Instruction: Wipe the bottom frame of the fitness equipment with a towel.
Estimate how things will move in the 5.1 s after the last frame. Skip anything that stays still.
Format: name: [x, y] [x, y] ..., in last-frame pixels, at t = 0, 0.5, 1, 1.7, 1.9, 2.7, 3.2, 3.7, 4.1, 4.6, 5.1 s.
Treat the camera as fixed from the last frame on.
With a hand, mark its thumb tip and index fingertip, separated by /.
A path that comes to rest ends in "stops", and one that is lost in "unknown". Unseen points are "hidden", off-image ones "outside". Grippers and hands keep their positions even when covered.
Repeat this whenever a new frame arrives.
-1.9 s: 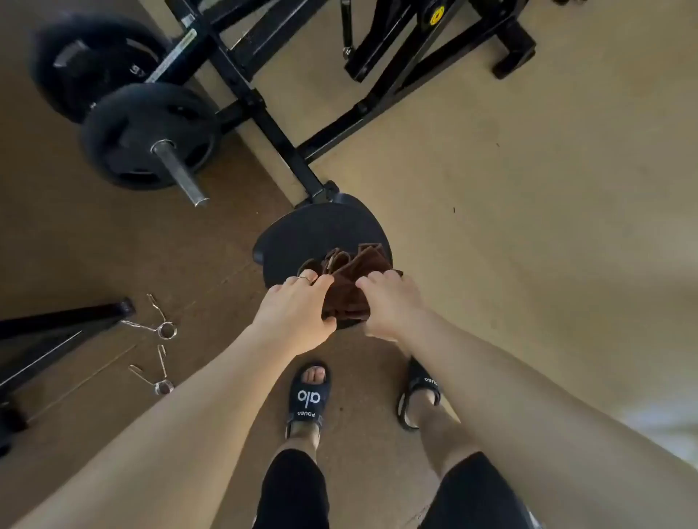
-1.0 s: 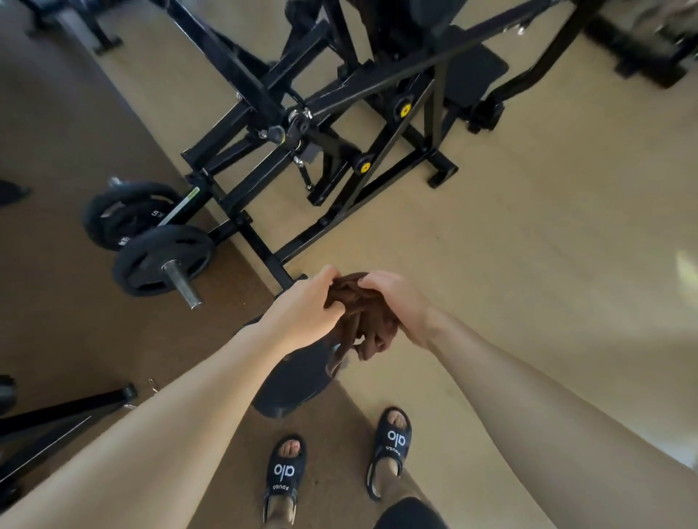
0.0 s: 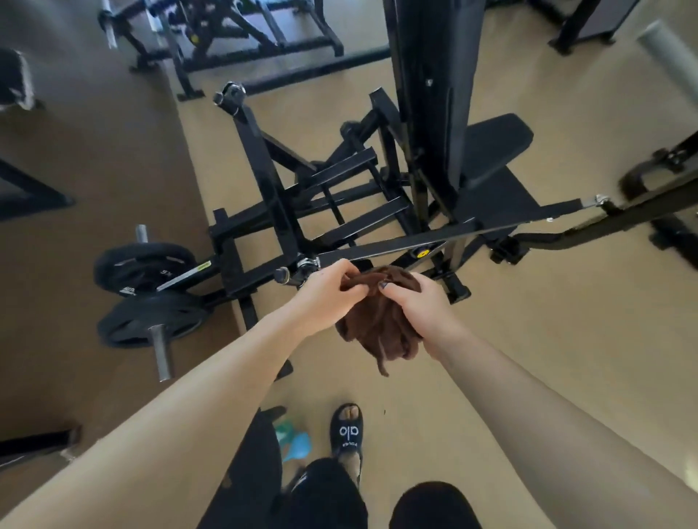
brown towel: [380, 314] [341, 228] [327, 262] [363, 253] [345, 258] [349, 256] [466, 233] [454, 231] [442, 236] [488, 225] [413, 242]
left hand: [369, 281]/[365, 275] [301, 247]/[293, 239] [301, 242]/[299, 250] [299, 249]/[300, 256] [299, 250]/[300, 257] [299, 248]/[298, 254] [398, 215]/[391, 222] [390, 214]/[388, 229] stops
right hand: [383, 280]/[385, 276] [343, 248]/[345, 233] [327, 277]/[316, 247] [353, 271]/[344, 248] [331, 273]/[324, 252] [335, 267]/[328, 246] [446, 248]/[444, 228] [451, 246]/[448, 227] [427, 248]/[415, 229] [479, 234]/[476, 220] [411, 247]/[404, 235]

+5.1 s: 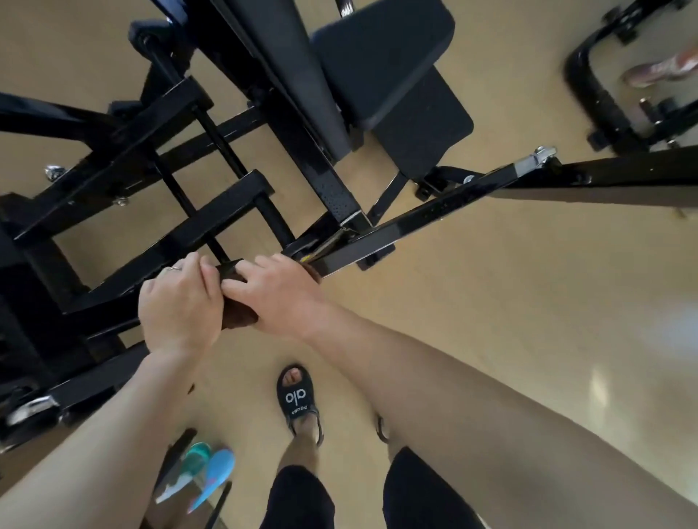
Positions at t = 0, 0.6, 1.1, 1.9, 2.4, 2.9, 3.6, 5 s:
brown towel: [253, 294] [435, 208] [414, 222] [447, 208] [403, 232] [416, 220] [414, 222] [408, 223]
left hand: [199, 264]/[201, 286] [344, 214]/[334, 240] [338, 213]/[334, 237] [333, 218]/[335, 239] [336, 217]/[336, 238] [339, 219]/[338, 237] [336, 222]/[334, 238] [338, 220]/[338, 244]
right hand: [251, 305]/[237, 286] [426, 227]/[429, 201] [408, 245]/[401, 211] [436, 195]/[437, 193] [374, 217]/[382, 222] [375, 196]/[388, 223] [375, 204]/[380, 220] [419, 172]/[421, 211]

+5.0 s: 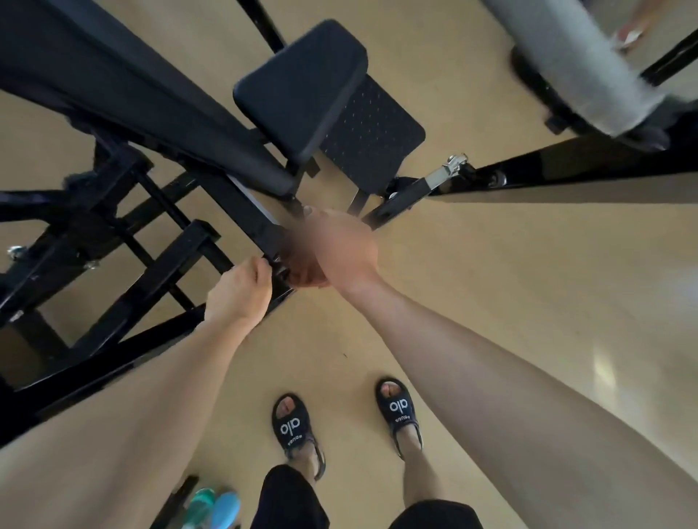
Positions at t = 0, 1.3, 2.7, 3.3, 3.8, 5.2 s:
brown towel: [308, 257] outside [571, 191] [526, 190] [582, 205] [555, 180]
left hand: [258, 260]/[262, 283] outside outside outside outside outside
right hand: [309, 208]/[317, 244] outside/[697, 108] [548, 108]/[524, 156] [513, 138]/[505, 134] [531, 144]/[508, 169] [543, 132]/[519, 137]

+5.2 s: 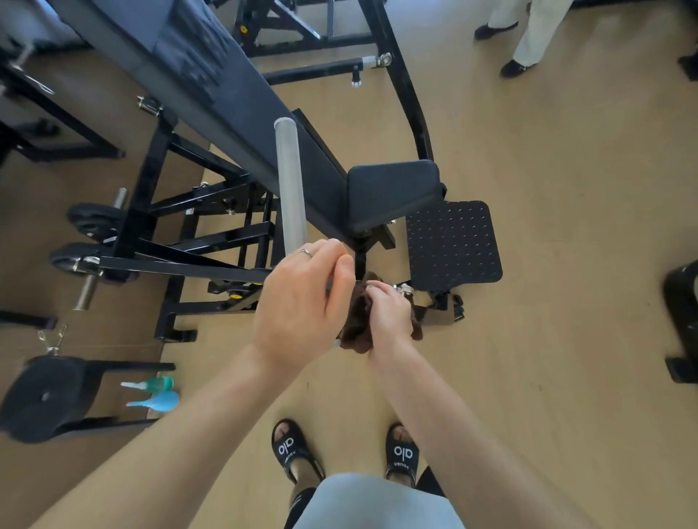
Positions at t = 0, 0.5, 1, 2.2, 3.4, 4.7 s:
brown towel: [365, 319] [391, 314] [395, 294] [429, 318] [436, 336] [444, 308]
left hand: [342, 252]/[345, 272] [347, 253]/[343, 270] [375, 315]/[372, 289] [431, 310]/[417, 304] [449, 300]/[430, 306] [450, 298]/[438, 309]
right hand: [370, 285]/[365, 280] [391, 289]/[383, 293] [398, 292]/[389, 283] [435, 302]/[427, 297] [441, 305]/[443, 303] [449, 295]/[442, 294]

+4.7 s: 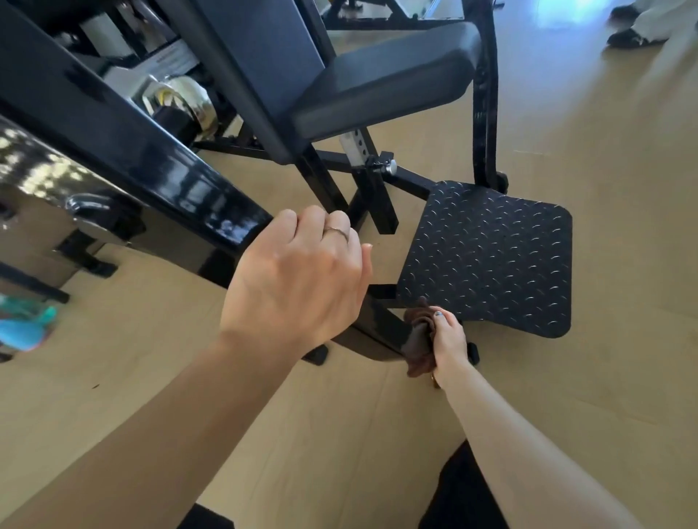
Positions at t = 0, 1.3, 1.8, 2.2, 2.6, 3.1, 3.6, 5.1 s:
brown towel: [421, 338] [394, 356] [376, 375] [268, 348] [295, 305] [314, 292] [322, 281] [341, 287]
left hand: [370, 235]/[328, 260] [386, 255]/[333, 265] [352, 350]/[350, 348] [197, 332]/[206, 319] [215, 315]/[219, 292] [241, 295]/[234, 275] [264, 264]/[242, 244] [274, 253]/[252, 245]
right hand: [440, 316]/[427, 308] [418, 331]/[418, 313] [397, 367]/[380, 355] [276, 329]/[281, 321] [289, 278]/[293, 259] [316, 290]/[318, 274] [315, 289]/[323, 276] [339, 278]/[344, 281]

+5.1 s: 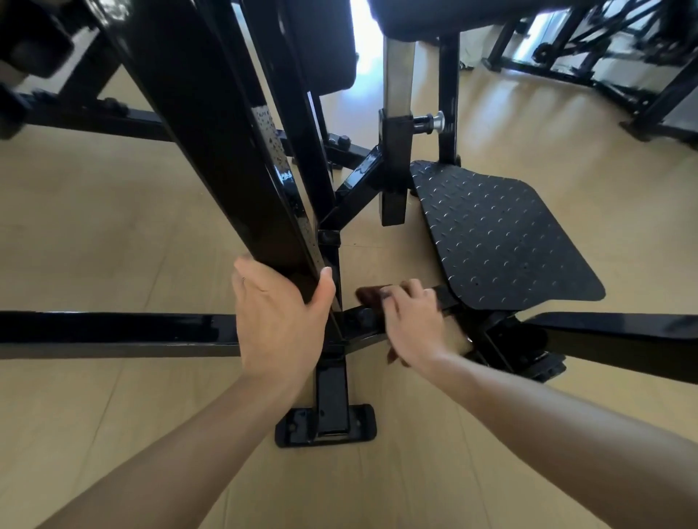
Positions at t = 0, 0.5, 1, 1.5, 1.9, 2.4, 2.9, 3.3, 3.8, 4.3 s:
brown towel: [387, 308] [422, 292] [374, 304] [358, 340] [370, 377] [326, 378] [326, 377] [320, 394] [343, 356] [306, 303]
left hand: [327, 268]/[274, 261] [327, 265]/[270, 257] [327, 268]/[273, 260] [326, 264]/[270, 257] [327, 265]/[271, 253] [322, 271]/[264, 252] [315, 278]/[268, 254] [304, 275]/[268, 258] [297, 272]/[273, 263] [261, 203]/[246, 187]
right hand: [387, 294]/[384, 298] [431, 283]/[430, 279] [386, 262]/[376, 279] [347, 303]/[345, 310] [354, 357]/[355, 365] [307, 402]/[309, 384] [308, 395]/[312, 376] [317, 370]/[318, 355] [384, 313]/[375, 303] [334, 250]/[320, 243]

